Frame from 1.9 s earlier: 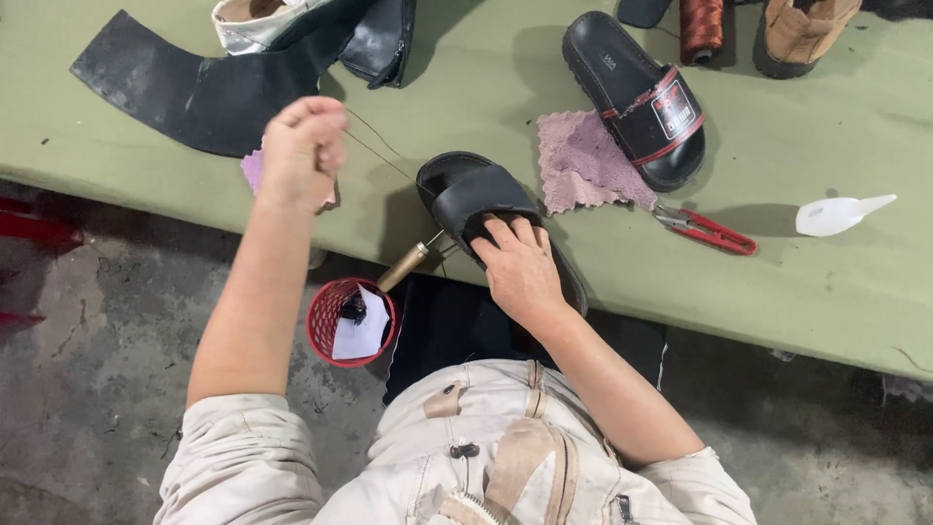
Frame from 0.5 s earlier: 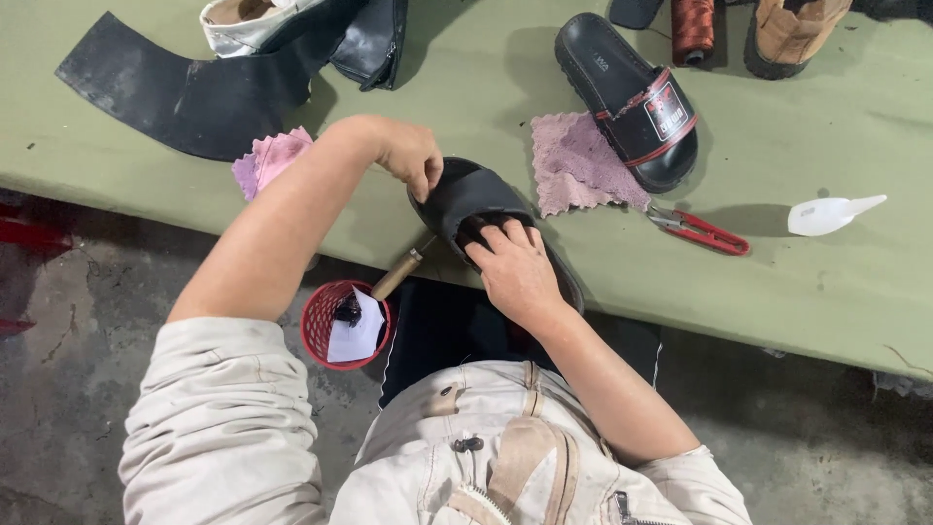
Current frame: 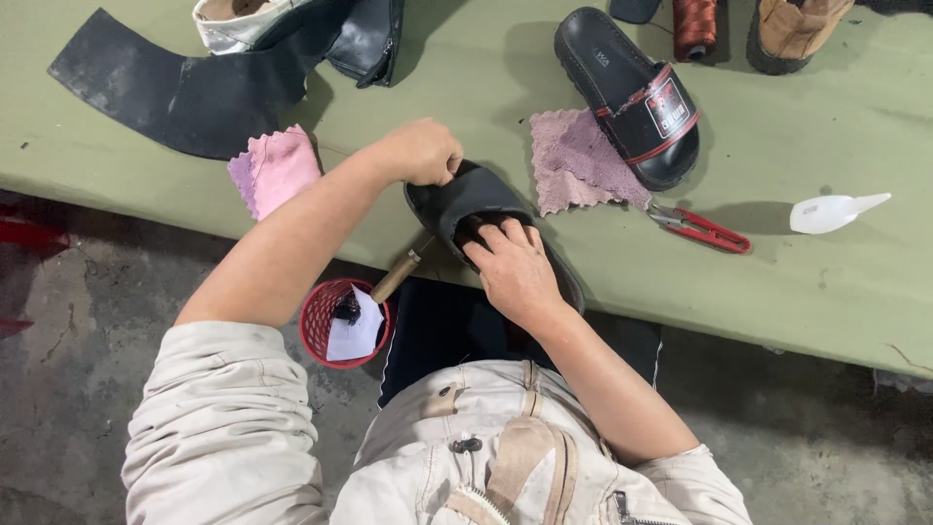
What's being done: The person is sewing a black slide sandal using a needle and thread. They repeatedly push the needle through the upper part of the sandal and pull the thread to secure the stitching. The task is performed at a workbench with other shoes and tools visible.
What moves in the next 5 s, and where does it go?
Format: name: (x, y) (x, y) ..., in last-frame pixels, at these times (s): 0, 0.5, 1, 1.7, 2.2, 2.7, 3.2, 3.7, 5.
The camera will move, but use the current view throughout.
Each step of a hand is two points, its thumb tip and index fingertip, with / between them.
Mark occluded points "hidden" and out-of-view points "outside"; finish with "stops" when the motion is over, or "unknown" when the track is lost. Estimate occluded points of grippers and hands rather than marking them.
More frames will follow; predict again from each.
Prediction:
plain black slide sandal: (490, 223) (490, 223) (490, 223) (486, 222) (488, 220) (486, 220) (485, 235) (470, 253) (464, 256)
wooden-handled stitching awl: (398, 273) (398, 273) (398, 273) (398, 273) (416, 258) (417, 255) (407, 265) (388, 303) (387, 300)
brown sewing thread: hidden (326, 150) (335, 157) (357, 184) (357, 184) (357, 184) (357, 184) (357, 184) (348, 187)
left hand: (447, 178)/(447, 176) (424, 184)/(422, 182) (407, 190)/(394, 192) (362, 224)/(355, 186) (420, 262)/(407, 245) (415, 268)/(408, 250) (418, 240)/(415, 265) (377, 230)/(405, 264) (408, 268)/(405, 266)
right hand: (483, 263)/(473, 250) (483, 265)/(472, 251) (478, 247)/(473, 246) (478, 256)/(474, 246) (479, 257)/(474, 242) (482, 247)/(477, 231) (516, 266)/(541, 212) (499, 241)/(503, 203) (497, 242)/(493, 208)

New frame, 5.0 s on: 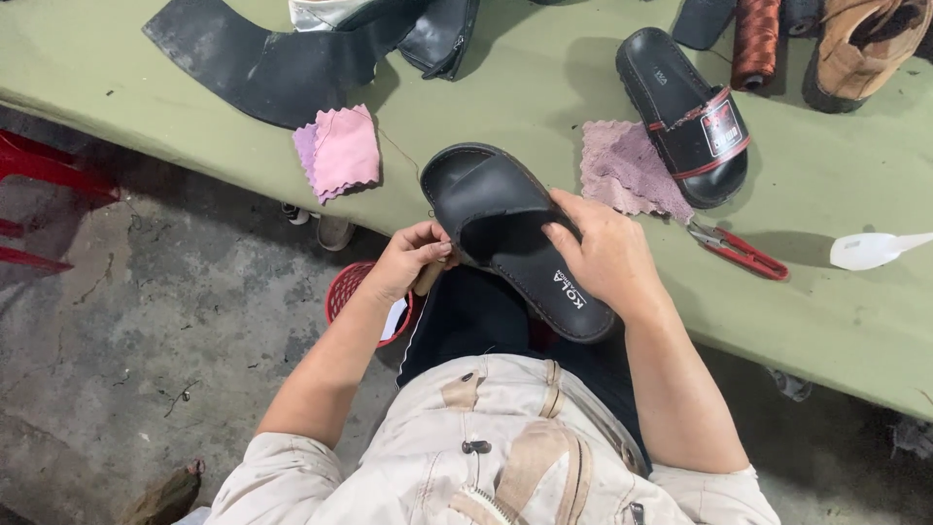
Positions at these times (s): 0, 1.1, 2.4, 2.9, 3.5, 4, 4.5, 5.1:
plain black slide sandal: (515, 236) (509, 228) (510, 228) (510, 212) stops
wooden-handled stitching awl: (430, 273) (436, 252) (446, 253) (438, 257) (423, 264) stops
brown sewing thread: (408, 163) (408, 167) (418, 173) (426, 164) (424, 161) (419, 164) (415, 164) (396, 139)
left hand: (453, 247)/(450, 244) (445, 237)/(444, 239) (450, 235)/(458, 239) (437, 215)/(430, 190) (444, 205)/(434, 198) (443, 214)/(435, 210) (441, 216)/(438, 218) (444, 189)/(451, 183)
right hand: (549, 226)/(549, 194) (548, 225)/(549, 189) (550, 223)/(548, 200) (506, 240)/(486, 223) (505, 239)/(485, 215) (502, 239)/(488, 222) (500, 239)/(487, 224) (506, 240)/(487, 230)

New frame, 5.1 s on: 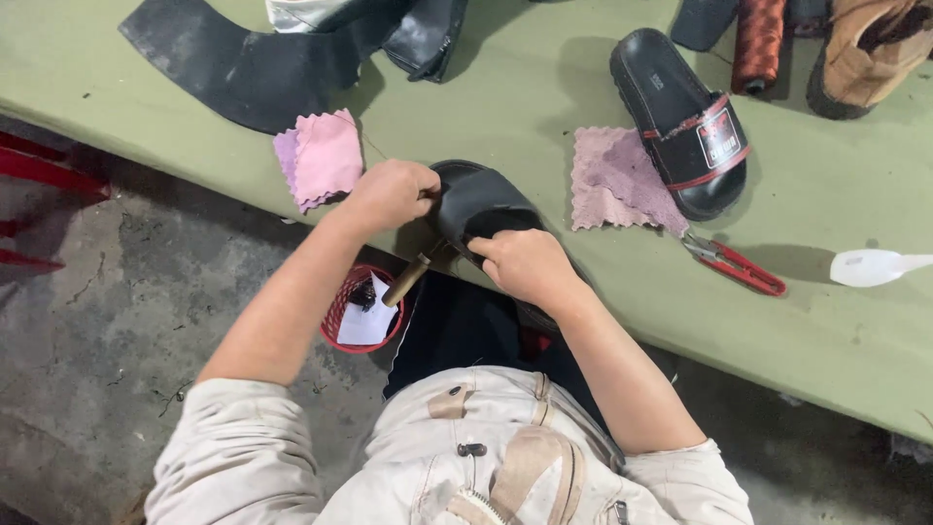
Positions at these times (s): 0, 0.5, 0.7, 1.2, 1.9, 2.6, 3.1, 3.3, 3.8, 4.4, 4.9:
wooden-handled stitching awl: (408, 277) (408, 277) (408, 277) (408, 277) (414, 269) (425, 264) (411, 278) stops
brown sewing thread: (378, 150) (372, 146) (373, 148) (387, 157) (402, 175) (402, 175) (408, 170) (408, 168) (407, 171) (403, 168) (384, 155)
left hand: (429, 202)/(436, 195) (429, 199)/(439, 184) (431, 203)/(436, 189) (430, 204)/(426, 199) (404, 235)/(394, 228) (414, 248)/(408, 205) (427, 227)/(430, 214) (416, 221)/(405, 203) (407, 221)/(404, 221) (421, 222)/(424, 211) (433, 207)/(433, 197)

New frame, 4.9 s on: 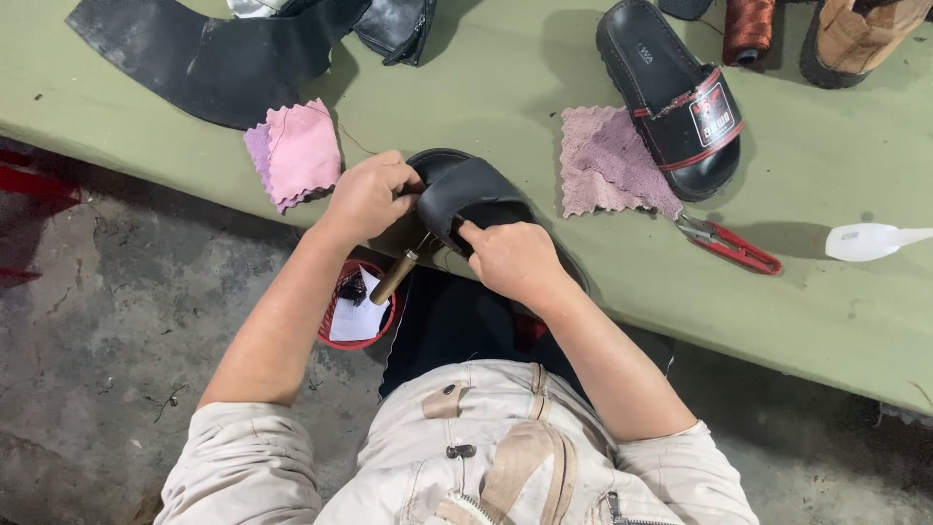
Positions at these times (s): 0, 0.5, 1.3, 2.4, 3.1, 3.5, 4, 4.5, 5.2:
brown sewing thread: (360, 147) (348, 139) stops
left hand: (415, 200)/(415, 189) (421, 190)/(418, 189) (423, 196)/(413, 190) (433, 199)/(408, 185) (427, 201)/(410, 183) (426, 199)/(407, 186) (444, 194)/(407, 181) (432, 190)/(396, 178) (449, 185)/(401, 179)
right hand: (483, 248)/(462, 225) (483, 251)/(456, 230) (485, 252)/(455, 233) (477, 255)/(461, 240) (474, 256)/(467, 243) (476, 256)/(466, 240) (476, 259)/(458, 240) (479, 259)/(462, 237) (481, 258)/(465, 234)

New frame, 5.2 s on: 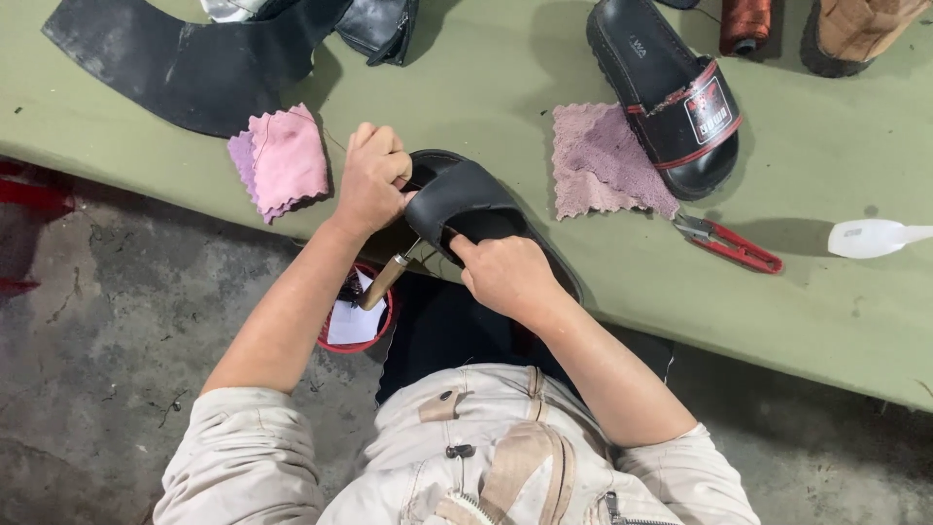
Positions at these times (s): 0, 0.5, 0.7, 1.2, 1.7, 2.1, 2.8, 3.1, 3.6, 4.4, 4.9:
brown sewing thread: (334, 139) (330, 134) (334, 136) (334, 138) (332, 135) (339, 143) (395, 158) (341, 113) (342, 113) (361, 116) (362, 117)
left hand: (440, 188)/(391, 184) (430, 198)/(381, 186) (436, 198)/(389, 183) (434, 200)/(387, 186) (424, 203)/(382, 189) (402, 203)/(384, 195) (394, 188)/(379, 178) (431, 159)/(413, 153) (440, 137)/(426, 138) (471, 147)/(461, 147) (465, 143)/(457, 144)

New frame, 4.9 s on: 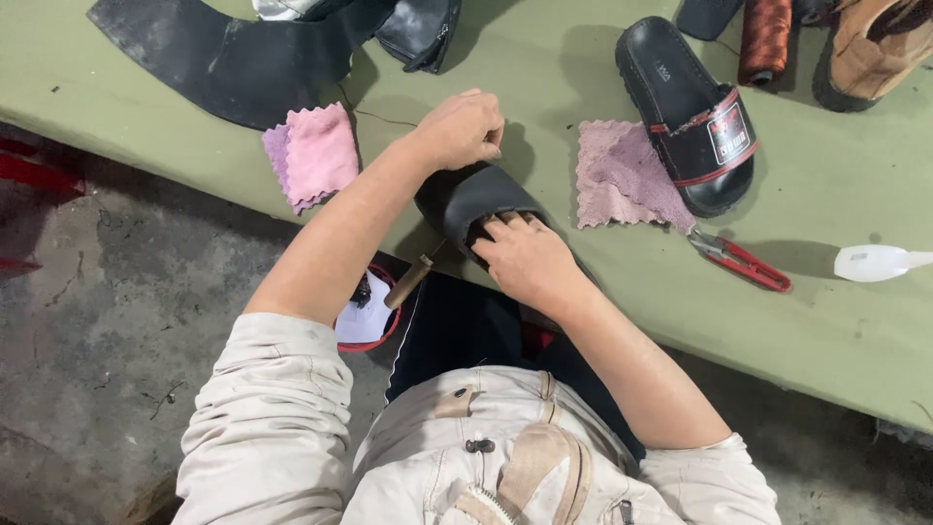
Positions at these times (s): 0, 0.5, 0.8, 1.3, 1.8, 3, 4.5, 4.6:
plain black slide sandal: (494, 219) (499, 218) (494, 216) (491, 221) (490, 222) (488, 239) stops
wooden-handled stitching awl: (410, 280) (410, 280) (431, 252) (434, 251) (432, 251) (417, 272) (413, 273) (412, 309)
brown sewing thread: (388, 121) (462, 146) (439, 128) (439, 128) (439, 128) (439, 128) (411, 129) (410, 129)
left hand: (492, 150)/(484, 151) (460, 145)/(457, 124) (440, 260)/(423, 253) (430, 261)/(424, 268) (424, 262)/(432, 263) (396, 285)/(422, 265) (442, 261)/(436, 251) (435, 259)/(437, 256)
right hand: (496, 258)/(482, 249) (504, 254)/(476, 237) (497, 257)/(481, 239) (500, 254)/(483, 239) (504, 256)/(485, 241) (494, 255)/(499, 239) (490, 255)/(490, 235) (491, 253)/(490, 236)

